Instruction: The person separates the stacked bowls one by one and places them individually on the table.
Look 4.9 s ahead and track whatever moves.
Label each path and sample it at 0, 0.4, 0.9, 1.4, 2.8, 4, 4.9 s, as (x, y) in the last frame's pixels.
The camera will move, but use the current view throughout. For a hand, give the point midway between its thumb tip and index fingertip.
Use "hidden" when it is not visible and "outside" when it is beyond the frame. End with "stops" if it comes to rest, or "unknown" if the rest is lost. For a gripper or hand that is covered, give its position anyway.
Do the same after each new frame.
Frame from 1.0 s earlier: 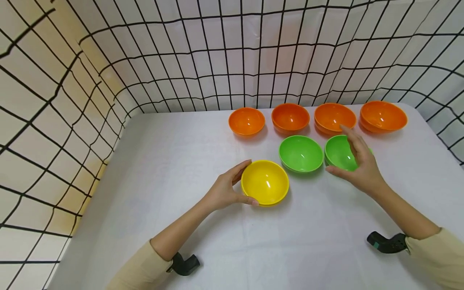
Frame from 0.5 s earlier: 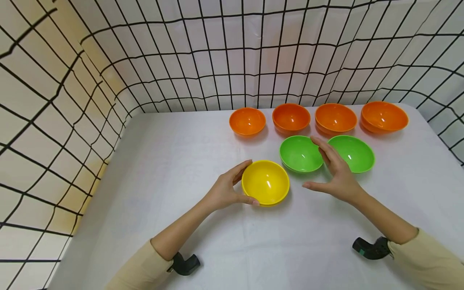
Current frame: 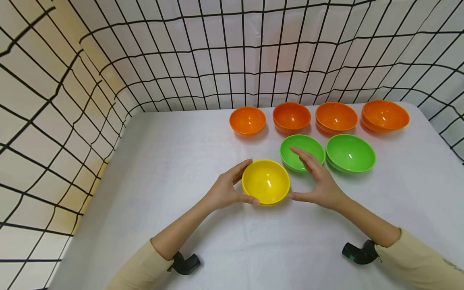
yellow plastic bowl: (266, 181) (266, 181) (266, 181) (266, 181) (266, 181) (294, 166) (392, 151)
right hand: (292, 172) (276, 180) (272, 181) (271, 183) (273, 180) (300, 167) (398, 150)

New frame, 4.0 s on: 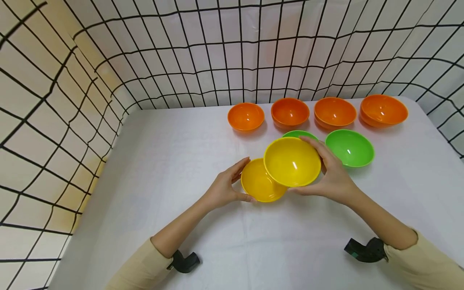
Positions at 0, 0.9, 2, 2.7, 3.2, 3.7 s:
yellow plastic bowl: (292, 163) (390, 146) (405, 144) stops
right hand: (298, 163) (397, 145) (414, 140) (412, 143) stops

